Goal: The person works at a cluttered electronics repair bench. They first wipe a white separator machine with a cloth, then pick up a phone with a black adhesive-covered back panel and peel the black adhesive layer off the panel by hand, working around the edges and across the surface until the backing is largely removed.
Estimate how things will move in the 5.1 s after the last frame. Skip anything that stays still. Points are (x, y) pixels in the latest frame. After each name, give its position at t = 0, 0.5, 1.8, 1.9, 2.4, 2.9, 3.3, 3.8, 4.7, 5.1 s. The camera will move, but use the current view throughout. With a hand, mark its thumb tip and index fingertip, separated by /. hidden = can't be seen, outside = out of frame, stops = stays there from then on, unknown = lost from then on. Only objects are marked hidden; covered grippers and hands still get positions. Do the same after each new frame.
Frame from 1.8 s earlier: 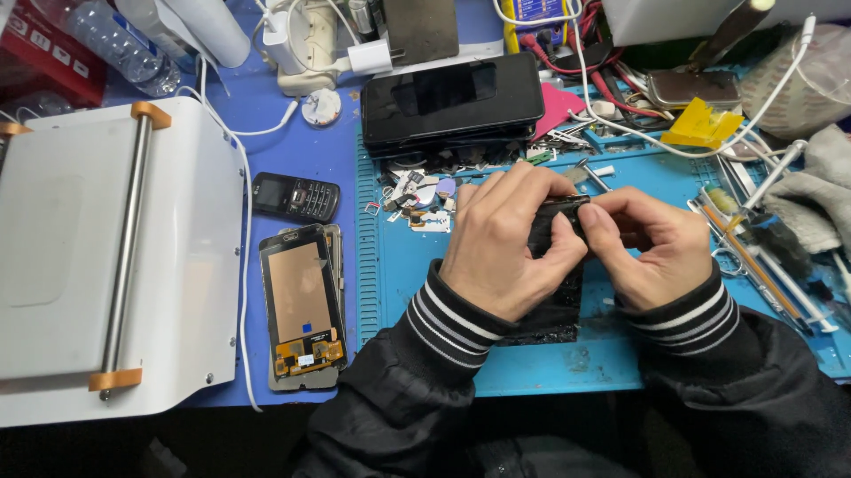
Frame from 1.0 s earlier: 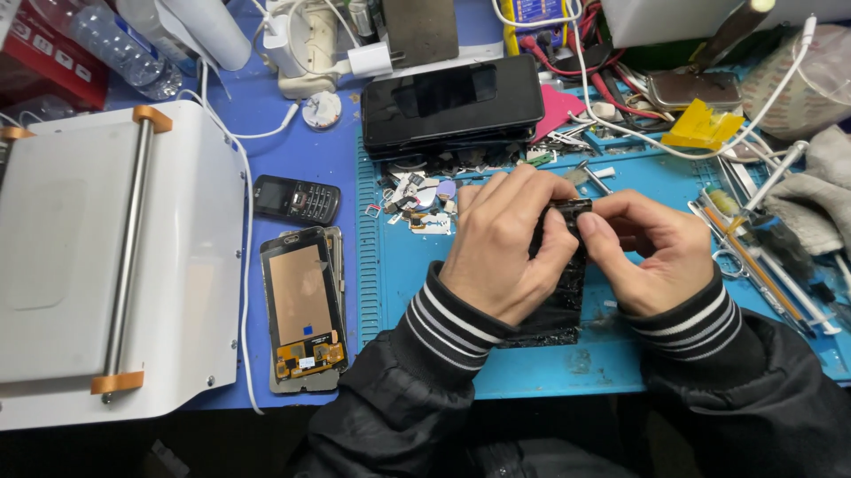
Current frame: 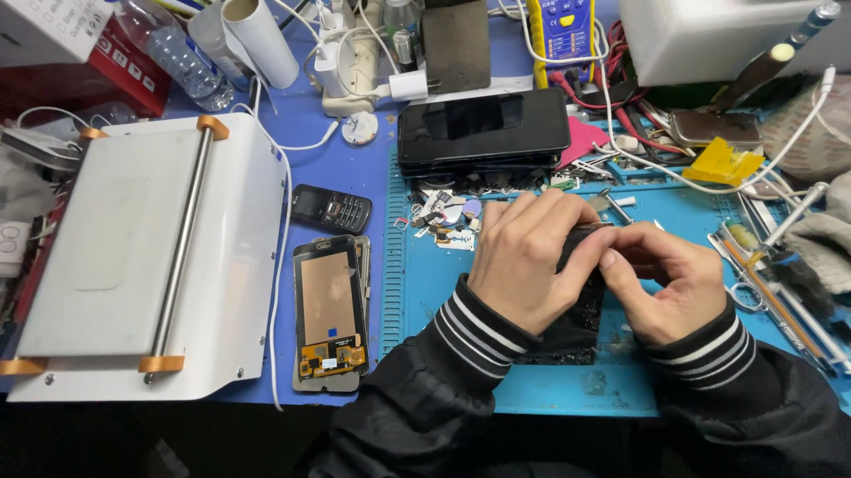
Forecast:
left hand: (607, 236)/(592, 232) (595, 219)/(592, 220) (596, 240)/(607, 224) (599, 238)/(607, 226) (594, 249)/(606, 222) (620, 240)/(602, 229) (597, 244)/(607, 226) (608, 244)/(607, 228) (605, 238)/(593, 205) (600, 249)/(582, 236)
right hand: (608, 264)/(602, 248) (609, 263)/(609, 255) (610, 264)/(610, 257) (611, 265)/(611, 256) (635, 260)/(613, 250) (614, 260)/(607, 251) (616, 268)/(605, 254) (615, 263)/(606, 255) (616, 268)/(605, 254) (620, 273)/(603, 262)

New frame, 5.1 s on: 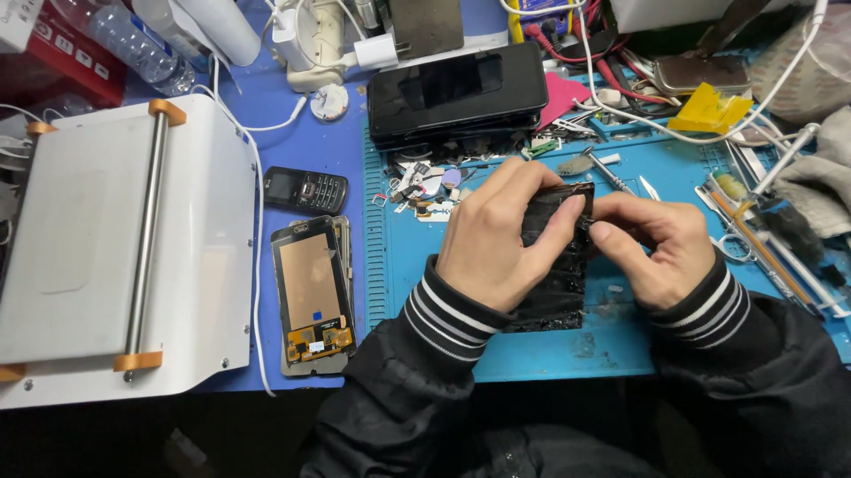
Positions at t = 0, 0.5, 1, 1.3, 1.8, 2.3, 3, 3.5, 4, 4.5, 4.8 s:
left hand: (573, 206)/(554, 193) (578, 208)/(557, 189) (548, 200)/(550, 185) (569, 199)/(551, 196) (576, 205)/(548, 191) (553, 190)/(548, 195) (551, 190)/(552, 192) (557, 194)/(551, 192) (577, 197)/(542, 193) (537, 194)/(540, 190) (534, 177)/(536, 180)
right hand: (599, 232)/(583, 222) (586, 227)/(581, 226) (580, 225)/(580, 229) (582, 224)/(577, 226) (588, 227)/(576, 221) (581, 225)/(582, 232) stops

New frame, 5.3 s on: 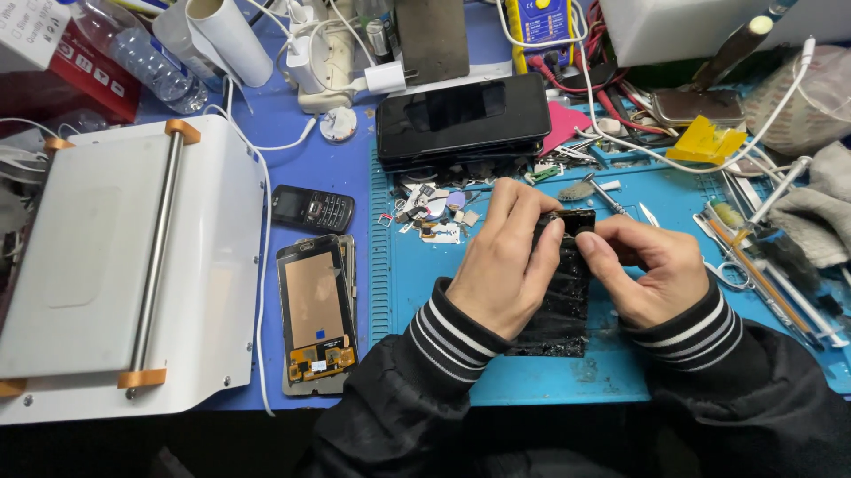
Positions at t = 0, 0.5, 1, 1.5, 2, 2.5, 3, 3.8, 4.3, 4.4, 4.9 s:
left hand: (556, 229)/(559, 210) (575, 223)/(553, 212) (547, 229)/(553, 210) (557, 228)/(547, 213) (580, 228)/(543, 219) (540, 222)/(545, 206) (563, 227)/(544, 216) (567, 231)/(550, 221) (568, 231)/(546, 224) (563, 232)/(545, 220) (559, 245)/(556, 207)
right hand: (585, 247)/(586, 250) (590, 247)/(584, 247) (587, 247)/(589, 253) (587, 248)/(586, 251) (590, 250)/(586, 251) (587, 247)/(588, 250) (587, 251)/(587, 255) (585, 241)/(580, 244) (585, 260)/(574, 239) (585, 262)/(570, 235) (588, 243)/(585, 248)

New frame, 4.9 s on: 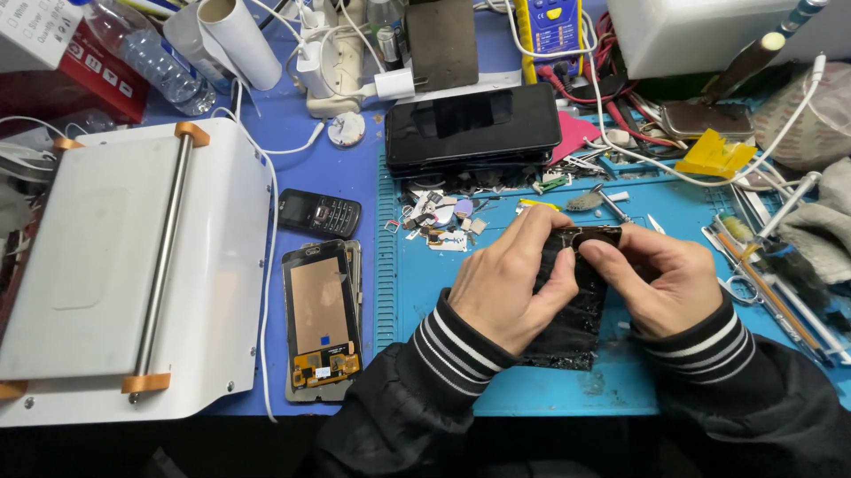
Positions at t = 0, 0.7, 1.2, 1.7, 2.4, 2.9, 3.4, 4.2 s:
left hand: (565, 259)/(562, 221) (575, 247)/(558, 235) (570, 264)/(552, 245) (583, 257)/(565, 241) (564, 265)/(563, 230) (564, 265)/(554, 234) (567, 250)/(550, 241) (553, 261)/(556, 229)
right hand: (593, 256)/(591, 261) (600, 247)/(607, 247) (596, 268)/(598, 256) (597, 274)/(593, 256) (590, 264)/(585, 247) (602, 268)/(588, 237) (585, 274)/(579, 243) (588, 264)/(584, 243)

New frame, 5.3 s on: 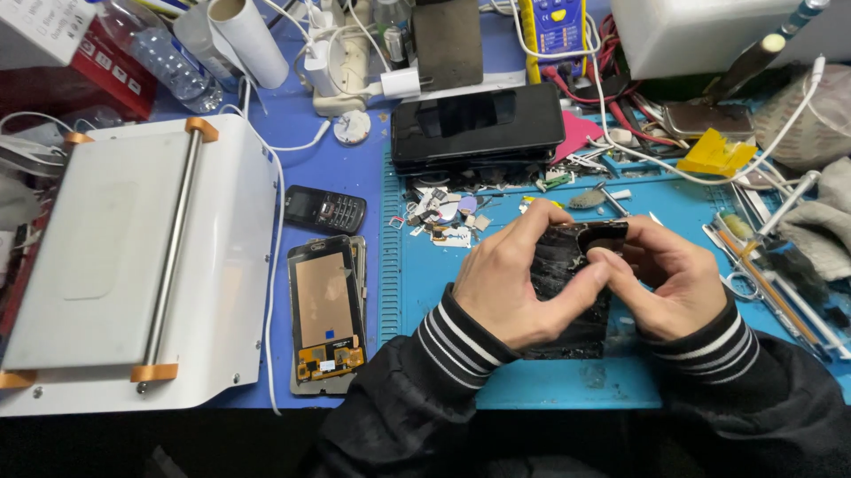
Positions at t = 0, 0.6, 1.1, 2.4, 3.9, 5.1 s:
left hand: (596, 269)/(566, 228) (572, 238)/(570, 231) (568, 237)/(567, 230) stops
right hand: (599, 267)/(595, 237) (589, 258)/(592, 250) (597, 258)/(597, 253) (608, 253)/(607, 256) (619, 283)/(616, 257) (625, 278)/(617, 254)

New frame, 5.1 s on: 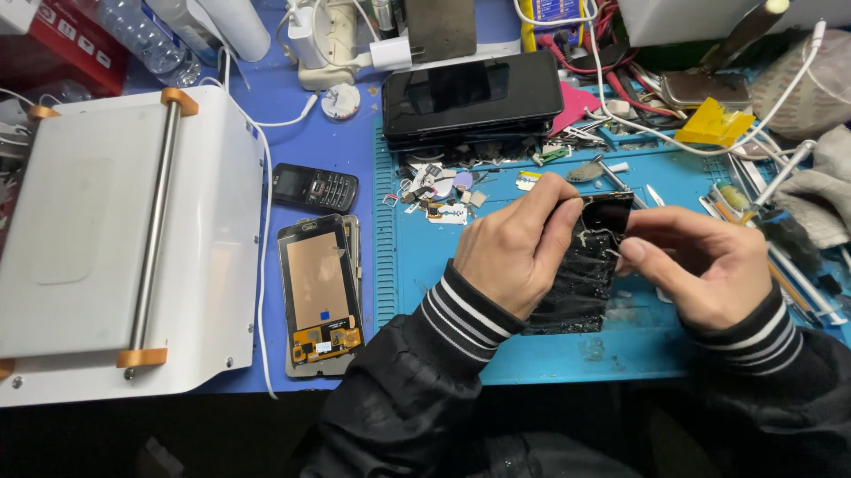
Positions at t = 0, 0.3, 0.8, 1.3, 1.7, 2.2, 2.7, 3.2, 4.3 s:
left hand: (573, 208)/(568, 206) (573, 207)/(569, 205) (571, 206)/(566, 205) (563, 202)/(563, 207) (561, 203)/(564, 208) (605, 209)/(570, 203) (566, 199)/(570, 190) (590, 205)/(574, 196) (575, 193)/(570, 172)
right hand: (632, 252)/(624, 227) (610, 238)/(611, 221) (599, 222)/(601, 212) (608, 225)/(602, 216) (605, 243)/(596, 215) (615, 230)/(596, 223) (612, 230)/(596, 228) (615, 230)/(596, 224) (615, 233)/(599, 231)

